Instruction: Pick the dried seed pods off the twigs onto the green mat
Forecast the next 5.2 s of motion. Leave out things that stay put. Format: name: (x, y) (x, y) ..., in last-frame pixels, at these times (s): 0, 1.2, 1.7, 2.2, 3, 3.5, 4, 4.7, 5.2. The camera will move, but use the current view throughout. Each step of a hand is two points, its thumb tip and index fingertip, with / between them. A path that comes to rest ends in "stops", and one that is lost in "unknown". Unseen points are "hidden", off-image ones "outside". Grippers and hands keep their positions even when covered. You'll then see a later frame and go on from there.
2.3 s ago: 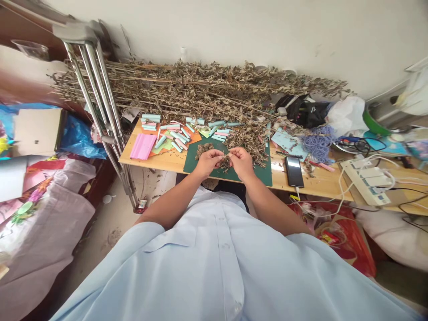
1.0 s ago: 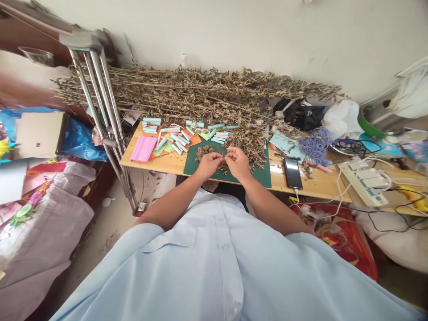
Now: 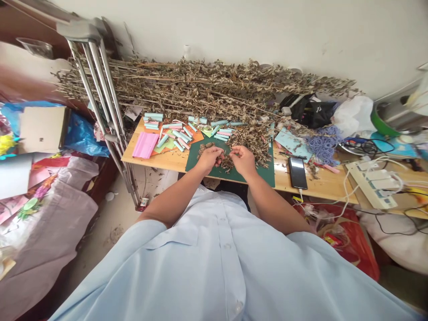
left hand: (224, 151)/(223, 152) (230, 158)/(227, 151) (229, 159)/(228, 152) (228, 158)/(226, 154) (228, 154)/(227, 155) (228, 155)/(226, 156) (227, 157)/(226, 160) (225, 155)/(223, 157) (225, 154)/(223, 155)

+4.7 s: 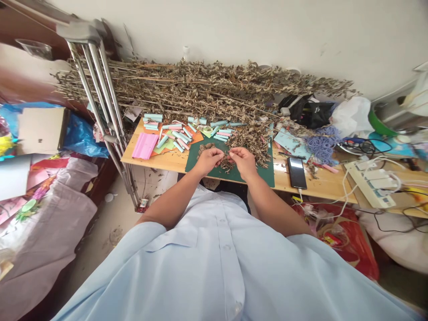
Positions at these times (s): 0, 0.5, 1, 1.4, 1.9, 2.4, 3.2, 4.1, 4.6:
small dried twig with seed pods: (227, 153) (226, 154) (227, 154) (226, 154) (226, 155) (226, 156) (227, 156) (237, 152) (239, 162)
right hand: (230, 154)/(231, 151) (228, 152)/(229, 154) (230, 149)/(232, 155) (228, 151)/(229, 155) (228, 150)/(227, 154) (226, 152)/(229, 156) (229, 149)/(231, 155) (241, 144)/(241, 150) (240, 158)/(240, 162)

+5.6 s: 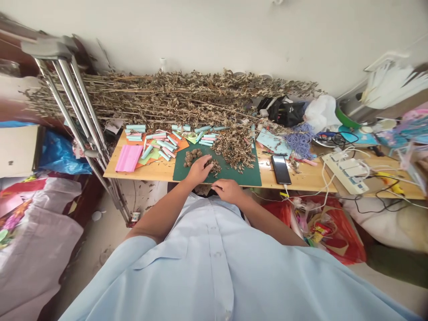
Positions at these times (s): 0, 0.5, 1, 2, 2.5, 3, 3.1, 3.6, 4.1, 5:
small dried twig with seed pods: hidden hidden (232, 145) (215, 155) (212, 157) (213, 156) (214, 156) (212, 156) (213, 158) (214, 160)
left hand: (212, 165)/(212, 156) (211, 167)/(212, 158) (210, 167)/(211, 158) (213, 158)/(212, 152) (211, 156)/(210, 154) (213, 157)/(212, 157) (213, 158)/(212, 158) (212, 155)/(210, 156) (214, 159)/(210, 158) (214, 161)/(210, 158)
right hand: (214, 187)/(211, 188) (221, 151)/(218, 146) (232, 145)/(231, 144) (216, 157)/(217, 157) (212, 162)/(212, 160) (216, 156)/(215, 155) (217, 155)/(216, 155) (215, 156)/(216, 158) (215, 157)/(215, 158) (216, 161)/(218, 156)

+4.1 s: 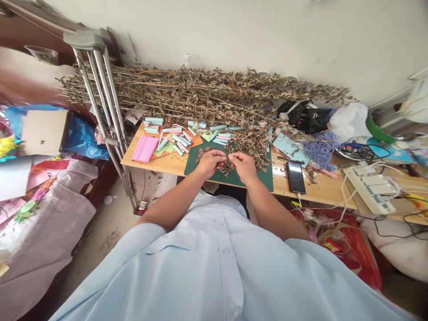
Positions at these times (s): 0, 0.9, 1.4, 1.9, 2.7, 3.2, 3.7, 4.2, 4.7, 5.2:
left hand: (228, 158)/(224, 156) (228, 159)/(224, 156) (229, 160)/(224, 157) (231, 161)/(226, 157) (227, 160)/(226, 156) (227, 161)/(225, 157) (223, 158)/(220, 154) (227, 167)/(226, 146) (229, 166)/(231, 158) (231, 157)/(227, 159)
right hand: (230, 156)/(229, 157) (229, 159)/(231, 155) (228, 157)/(231, 151) (228, 157)/(231, 154) (229, 156)/(232, 153) (235, 154)/(238, 152) (222, 179)/(220, 177) (225, 160)/(225, 154) (230, 157)/(230, 152) (230, 156)/(230, 150)

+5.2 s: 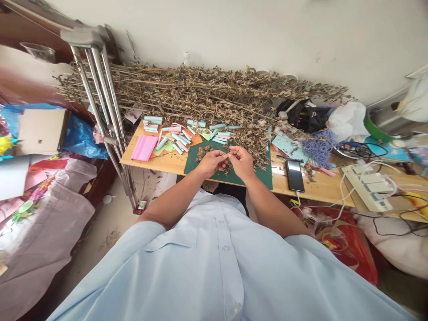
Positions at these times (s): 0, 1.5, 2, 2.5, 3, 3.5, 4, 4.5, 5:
left hand: (230, 155)/(226, 158) (229, 153)/(224, 156) (224, 153)/(221, 155) (228, 158)/(227, 152) (224, 151)/(222, 155) (225, 152)/(223, 158) (226, 153)/(223, 157) (225, 153)/(222, 157) (221, 150)/(219, 155)
right hand: (230, 155)/(230, 149) (236, 151)/(239, 148) (238, 150)/(242, 148) (233, 154)/(235, 151) (233, 154)/(235, 152) (225, 155)/(224, 155) (227, 157)/(225, 158) stops

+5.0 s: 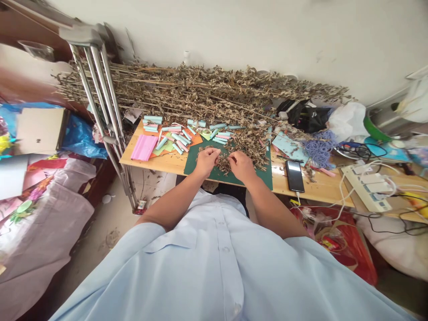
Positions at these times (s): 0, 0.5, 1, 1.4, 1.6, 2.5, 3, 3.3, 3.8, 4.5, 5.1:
small dried twig with seed pods: (224, 154) (223, 152) (223, 154) (223, 154) (223, 153) (221, 155) (221, 156) (221, 156) (220, 156) (209, 156) (215, 150)
left hand: (221, 150)/(219, 155) (222, 149)/(219, 153) (221, 149)/(219, 153) (220, 148)/(218, 152) (220, 148)/(219, 152) (222, 150)/(221, 154) (221, 150)/(219, 154) (222, 150)/(219, 155) (216, 147)/(214, 152) (211, 152)/(208, 153) (212, 143)/(216, 146)
right hand: (230, 158)/(228, 159) (227, 153)/(225, 153) (225, 156)/(226, 155) (227, 156)/(229, 155) (228, 154)/(227, 155) (223, 156)/(223, 158) (223, 158)/(224, 162) (223, 158)/(224, 162) (226, 159)/(226, 163) (223, 185)/(220, 183) (228, 177)/(224, 177)

